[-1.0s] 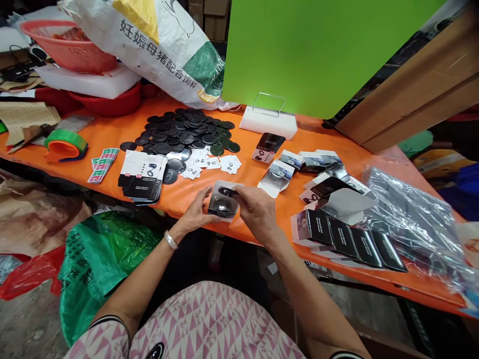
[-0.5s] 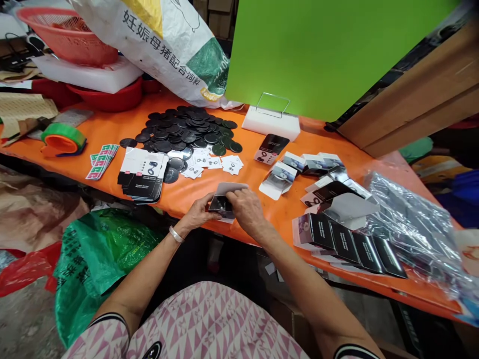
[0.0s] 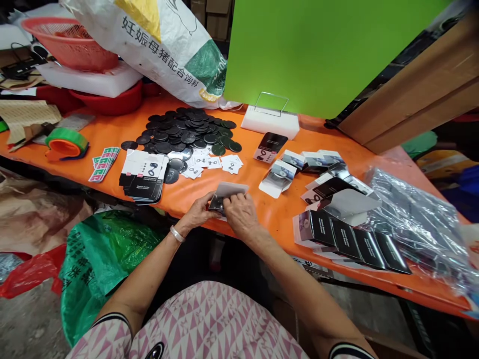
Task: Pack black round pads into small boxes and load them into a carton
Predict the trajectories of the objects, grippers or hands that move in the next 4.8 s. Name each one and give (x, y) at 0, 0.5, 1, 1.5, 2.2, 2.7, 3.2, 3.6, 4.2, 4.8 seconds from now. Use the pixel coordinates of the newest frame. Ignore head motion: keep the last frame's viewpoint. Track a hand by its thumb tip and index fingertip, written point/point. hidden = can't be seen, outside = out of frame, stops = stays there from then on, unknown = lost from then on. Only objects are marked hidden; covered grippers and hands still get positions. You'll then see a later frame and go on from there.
small black box: (220, 202) (227, 205) (219, 205) (219, 204) (218, 203) (297, 217) (297, 217) (298, 214) (228, 180) (216, 185)
row of small black boxes: (354, 242) (354, 242) (354, 242) (354, 242) (354, 242) (354, 242) (354, 242) (345, 233) (271, 205) (242, 202)
left hand: (225, 217)/(226, 195) (226, 198)/(226, 193) (226, 216)/(220, 192) (226, 216)/(222, 194) (231, 218)/(227, 198) (264, 219)/(266, 215) (284, 182)/(275, 184) (318, 211)/(295, 216) (235, 200)/(232, 181) (225, 208)/(214, 184)
right hand: (228, 205)/(226, 207) (236, 202)/(234, 187) (226, 213)/(223, 201) (225, 218)/(221, 204) (225, 215)/(221, 207) (262, 230)/(255, 221) (256, 224)/(251, 227) (439, 266)/(405, 261) (304, 242)/(320, 232) (273, 231)/(289, 218)

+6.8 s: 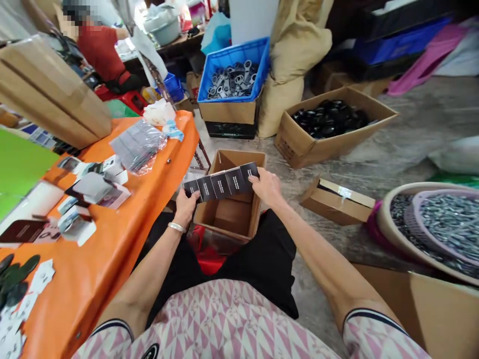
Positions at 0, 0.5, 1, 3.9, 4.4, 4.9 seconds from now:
small black box: (192, 189) (218, 196) (223, 196) (231, 186) stops
row of small black boxes: (228, 182) (232, 182) (240, 194) (246, 187) stops
right hand: (251, 177)/(252, 176) (240, 170)/(240, 170) (248, 187)/(252, 188) unknown

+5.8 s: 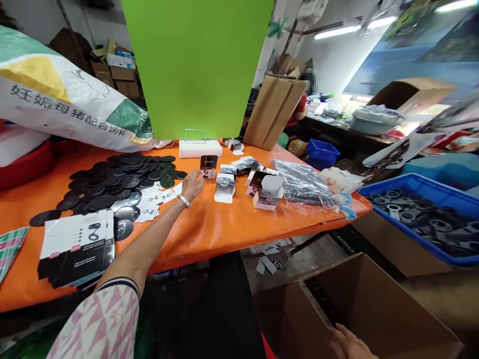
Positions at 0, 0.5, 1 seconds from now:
left hand: (202, 181)/(203, 176) (219, 207)/(219, 206) (177, 350)/outside

